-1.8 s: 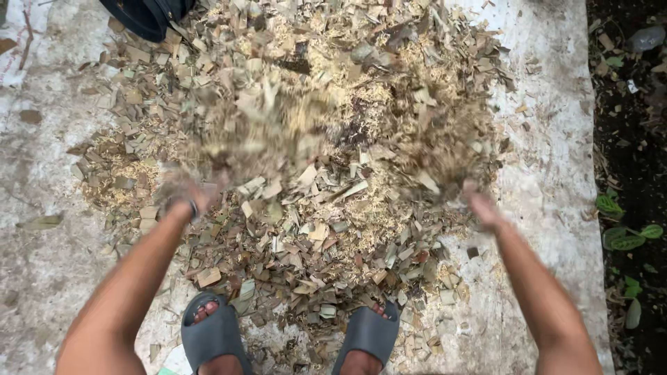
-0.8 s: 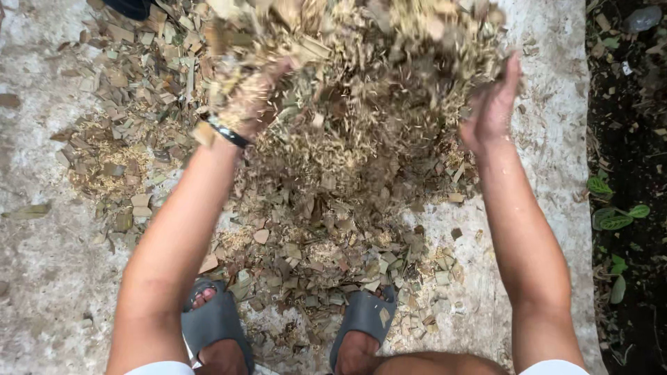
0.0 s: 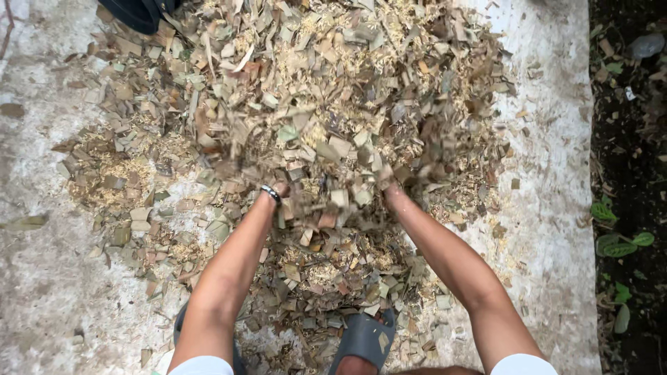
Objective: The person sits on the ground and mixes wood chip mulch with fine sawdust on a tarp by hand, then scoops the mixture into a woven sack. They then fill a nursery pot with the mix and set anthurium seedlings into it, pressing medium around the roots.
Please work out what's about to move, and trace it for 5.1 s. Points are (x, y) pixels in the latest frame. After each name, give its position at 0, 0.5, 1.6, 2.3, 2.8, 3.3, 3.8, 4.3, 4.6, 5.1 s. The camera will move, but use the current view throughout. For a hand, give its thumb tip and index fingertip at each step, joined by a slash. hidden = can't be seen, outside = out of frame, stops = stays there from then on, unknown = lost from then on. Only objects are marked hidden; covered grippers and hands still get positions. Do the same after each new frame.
pile of wood chip and sawdust mulch: (318, 135) (329, 158) (314, 149) (311, 189) (321, 208) (305, 219) (320, 206) (305, 178) (308, 163) (296, 130)
left hand: (300, 156)/(285, 148) (250, 113)/(270, 93) (315, 209)/(309, 190) (305, 327)/(334, 296) (281, 243)/(271, 206) unknown
right hand: (366, 152)/(373, 158) (474, 98)/(442, 104) (369, 199)/(365, 188) (360, 309)/(385, 254) (396, 266)/(417, 234) (406, 374)/(389, 330) (379, 241)/(413, 217) (342, 307)/(333, 288) (362, 200)/(360, 180) (407, 137)/(431, 136)

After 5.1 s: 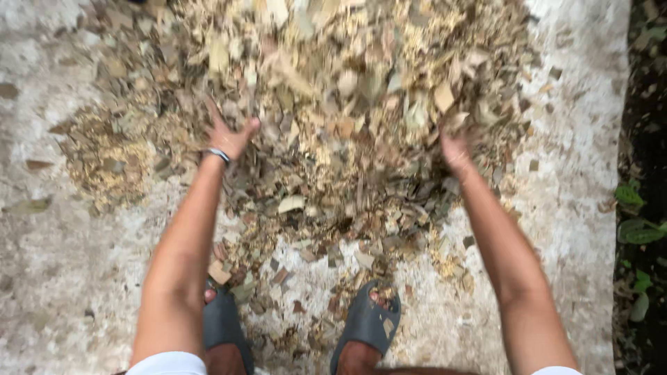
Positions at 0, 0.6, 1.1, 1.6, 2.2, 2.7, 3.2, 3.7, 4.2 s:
pile of wood chip and sawdust mulch: (318, 109) (312, 104) (332, 122) (318, 113) (322, 123) (317, 120) (321, 139) (318, 126) (318, 148)
left hand: (265, 117)/(206, 88) (301, 130)/(304, 122) (268, 48)/(241, 38) (357, 80)/(336, 82) (237, 177)/(203, 158) (307, 152)/(321, 147) (289, 183)/(262, 146) (321, 216)/(315, 203) (271, 93)/(205, 48)
right hand: (436, 115)/(461, 114) (399, 128)/(376, 140) (538, 50)/(522, 52) (376, 88)/(406, 81) (444, 170)/(472, 148) (373, 155)/(364, 160) (471, 155)/(496, 149) (347, 233)/(367, 211) (476, 89)/(534, 62)

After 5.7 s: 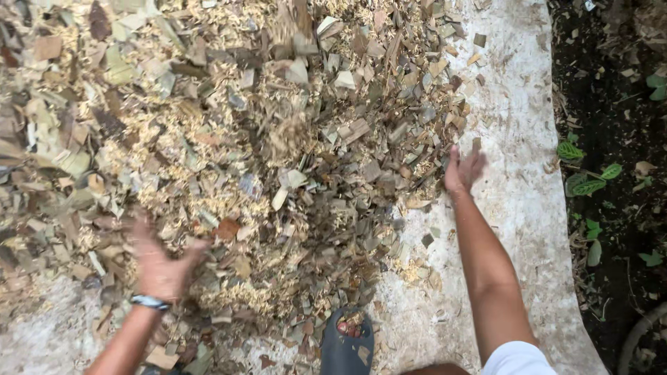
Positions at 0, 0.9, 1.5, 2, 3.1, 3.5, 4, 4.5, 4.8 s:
pile of wood chip and sawdust mulch: (240, 146) (227, 146) (215, 189) (209, 178) (195, 159) (201, 175) (212, 183) (203, 178) (190, 212)
left hand: (203, 249)/(139, 216) (227, 227)/(213, 221) (198, 231)/(114, 208) (231, 271)/(223, 197) (249, 180)/(177, 130) (235, 187)/(205, 145) (151, 241)/(84, 221) (244, 252)/(217, 244) (192, 254)/(218, 239)
right hand: (453, 142)/(481, 140) (254, 134)/(310, 46) (325, 213)/(324, 168) (345, 136)/(361, 134) (328, 94)/(356, 71) (259, 105)/(255, 96) (343, 189)/(376, 151) (301, 206)/(298, 189) (227, 209)/(264, 142)

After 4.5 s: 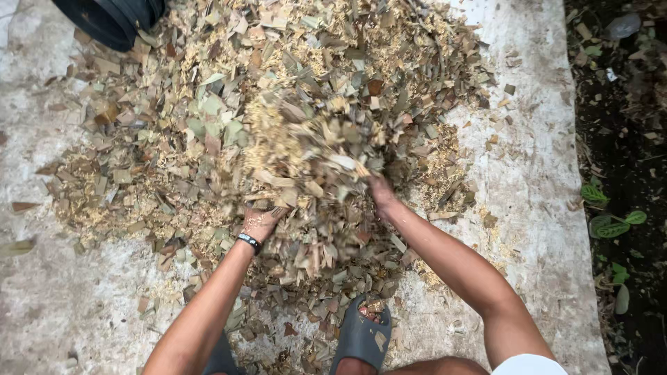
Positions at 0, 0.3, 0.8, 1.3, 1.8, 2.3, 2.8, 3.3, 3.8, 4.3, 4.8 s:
pile of wood chip and sawdust mulch: (281, 141) (281, 144) (279, 169) (279, 154) (285, 131) (254, 159) stops
left hand: (296, 210)/(273, 205) (265, 190)/(281, 192) (264, 309)/(275, 270) (293, 225)/(296, 214) outside outside/(156, 37) unknown
right hand: (355, 167)/(351, 162) (322, 128)/(351, 94) (380, 278)/(391, 225) (339, 213)/(330, 198) (315, 11)/outside unknown

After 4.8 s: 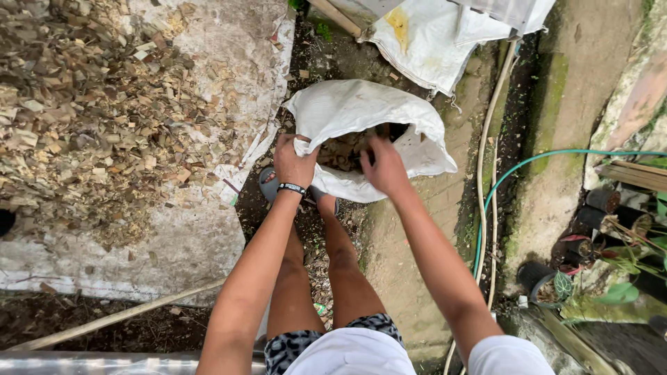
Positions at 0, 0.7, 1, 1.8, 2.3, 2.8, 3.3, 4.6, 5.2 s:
white woven sack with green lettering: (365, 130) (362, 136) (362, 128) (359, 126) (360, 124) (359, 115) (342, 114) (314, 117) (333, 103)
handful of dark dried leaf chips: hidden hidden hidden hidden hidden (368, 140) (394, 119) hidden hidden
left hand: (317, 147)/(308, 144) (297, 163)/(299, 150) (295, 169)/(298, 151) (298, 168)/(300, 152) (291, 163)/(290, 145) (296, 146)/(296, 141) (295, 136)/(295, 127) (279, 122)/(278, 116) (289, 117)/(288, 116)
right hand: (359, 158)/(364, 145) (321, 122)/(333, 96) (305, 149)/(313, 126) (305, 115)/(312, 93) (322, 107)/(329, 83) (379, 122)/(384, 112) (394, 114)/(397, 93) outside (345, 122)/(349, 109)

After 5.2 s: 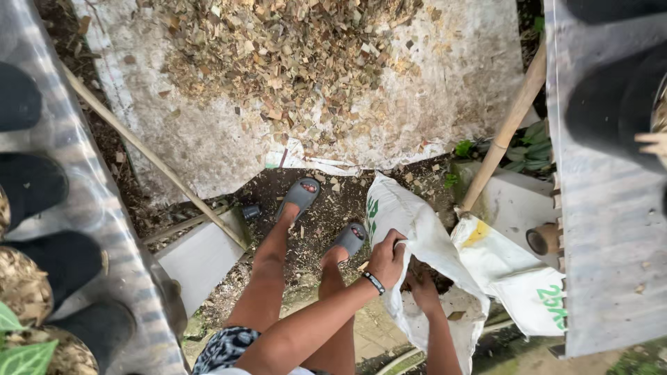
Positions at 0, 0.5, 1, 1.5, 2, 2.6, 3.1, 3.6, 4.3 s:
white woven sack with green lettering: (422, 260) (411, 267) (413, 269) (405, 264) (408, 252) (412, 248) (412, 236) (414, 251) (414, 251)
handful of dark dried leaf chips: hidden hidden hidden hidden (430, 299) (445, 114) hidden hidden hidden
left hand: (403, 242)/(403, 239) (396, 250)/(399, 246) (404, 255)/(409, 252) (400, 252)/(402, 247) (401, 248)/(397, 238) (404, 242)/(401, 217) (399, 230)/(401, 219) (265, 38)/(257, 19) (219, 203)/(202, 189)
right hand: (407, 271)/(416, 265) (420, 258)/(438, 251) (407, 256)/(421, 250) (398, 267)/(408, 258) (416, 328)/(438, 301) (438, 117)/(443, 117) unknown

